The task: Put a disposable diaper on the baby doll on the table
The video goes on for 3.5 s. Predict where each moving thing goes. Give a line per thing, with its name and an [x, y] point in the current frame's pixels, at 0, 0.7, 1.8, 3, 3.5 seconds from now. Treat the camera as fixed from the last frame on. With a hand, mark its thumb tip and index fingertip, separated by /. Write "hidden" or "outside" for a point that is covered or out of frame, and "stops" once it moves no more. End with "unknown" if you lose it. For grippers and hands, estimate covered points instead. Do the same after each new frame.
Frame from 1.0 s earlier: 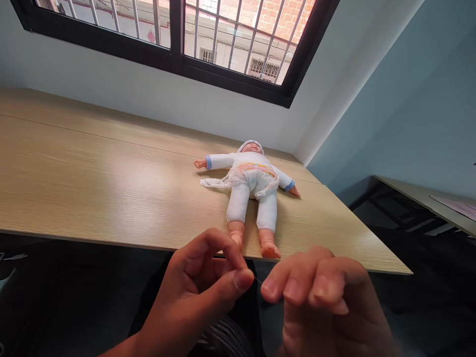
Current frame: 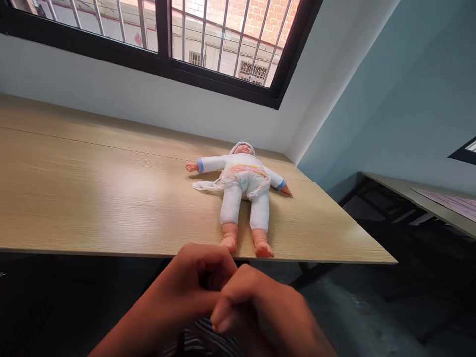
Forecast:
left hand: [251, 308]/[224, 309] [239, 251]/[222, 258] [242, 282]/[225, 288] [232, 268]/[221, 276] [227, 260]/[215, 267]
right hand: [219, 314]/[215, 326] [246, 235]/[243, 243] [247, 266]/[238, 280] [248, 258]/[239, 280] [246, 259]/[234, 279]

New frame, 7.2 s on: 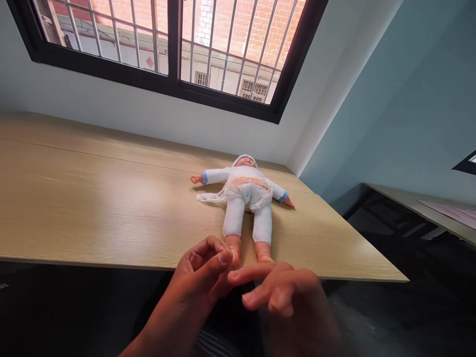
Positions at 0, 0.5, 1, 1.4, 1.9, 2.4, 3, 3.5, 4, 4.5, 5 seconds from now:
left hand: [237, 248]/[221, 266] [254, 257]/[235, 270] [260, 302]/[242, 305] [243, 280]/[226, 289] [224, 242]/[217, 259] [237, 262]/[222, 272] [247, 283]/[224, 288] [246, 267]/[234, 274] [244, 266]/[247, 273] [257, 172]/[254, 175] [266, 184]/[265, 175]
right hand: [274, 302]/[267, 316] [264, 289]/[257, 298] [241, 245]/[241, 256] [236, 238]/[235, 246] [270, 284]/[262, 304] [242, 293]/[234, 301] [251, 243]/[249, 252] [247, 250]/[246, 260] [285, 239]/[278, 253] [272, 155]/[271, 162] [260, 158]/[261, 164]

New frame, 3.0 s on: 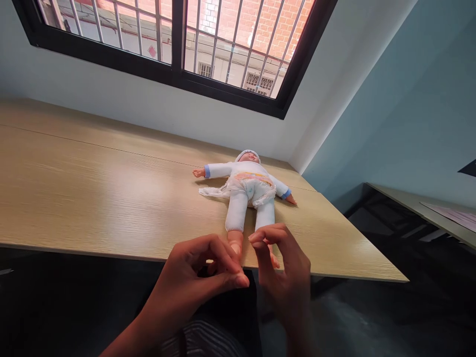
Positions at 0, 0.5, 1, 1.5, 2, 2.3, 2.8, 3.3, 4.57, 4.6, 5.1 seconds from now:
left hand: [253, 278]/[229, 283] [252, 262]/[238, 269] [249, 261]/[252, 268] [262, 166]/[258, 170] [270, 179]/[268, 170] [271, 181]/[269, 173] [264, 181]/[262, 172] [266, 145]/[264, 147] [265, 149]/[262, 149] [266, 148]/[262, 148] [264, 150]/[259, 153]
right hand: [257, 239]/[254, 247] [253, 245]/[251, 255] [294, 235]/[286, 249] [278, 150]/[276, 157] [264, 153]/[265, 160] [264, 137]/[262, 147] [268, 158]/[270, 168] [266, 137]/[266, 140] [269, 152]/[267, 143] [270, 150]/[268, 142] [269, 153]/[267, 150]

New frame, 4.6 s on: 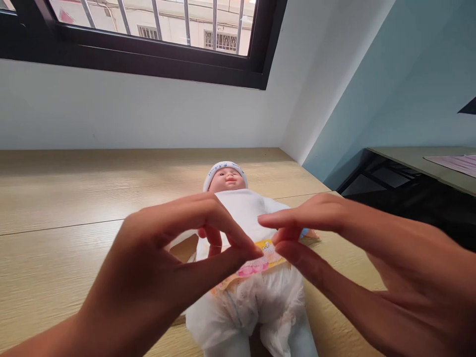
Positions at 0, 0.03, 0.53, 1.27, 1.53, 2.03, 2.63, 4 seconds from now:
thin sewing needle with thread: [269, 247] [269, 246] [264, 259] hidden hidden [297, 264] hidden [256, 254]
left hand: [262, 241]/[252, 263] [263, 241]/[252, 262] [260, 261]/[245, 283] [268, 256]/[231, 275] [260, 264]/[241, 272] [234, 262]/[232, 264] unknown
right hand: [280, 262]/[265, 233] [283, 258]/[270, 233] [278, 264]/[272, 261] unknown

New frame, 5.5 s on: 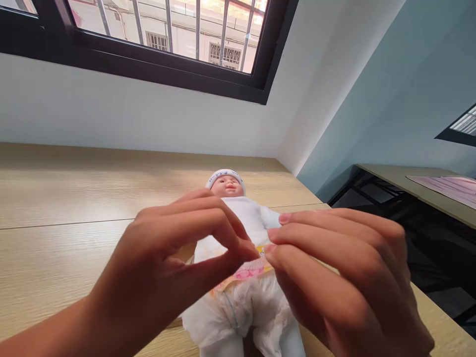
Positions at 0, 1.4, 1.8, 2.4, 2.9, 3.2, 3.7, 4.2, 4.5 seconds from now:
thin sewing needle with thread: [262, 252] hidden hidden hidden [266, 251] [284, 242] [311, 237] [345, 231] hidden
right hand: [272, 265]/[271, 254] [267, 263]/[264, 263] [270, 258]/[265, 264] [268, 258]/[270, 266] [275, 248]/[273, 255] [296, 236]/[295, 242] [309, 262]/[303, 280] [368, 227]/[349, 239] unknown

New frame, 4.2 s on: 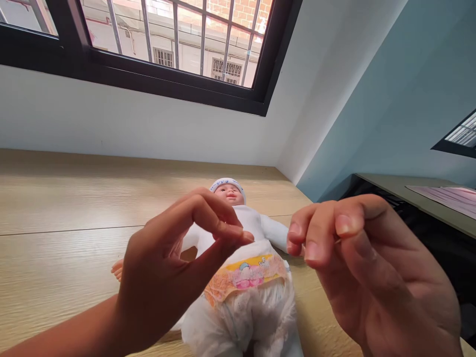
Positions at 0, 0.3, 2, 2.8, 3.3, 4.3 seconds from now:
thin sewing needle with thread: [337, 241] hidden hidden hidden [296, 228] [271, 247]
left hand: [240, 230]/[231, 247] [238, 239]/[233, 264] [260, 266]/[251, 284] [238, 226]/[230, 235] [263, 239]/[247, 248] [267, 249]/[252, 257]

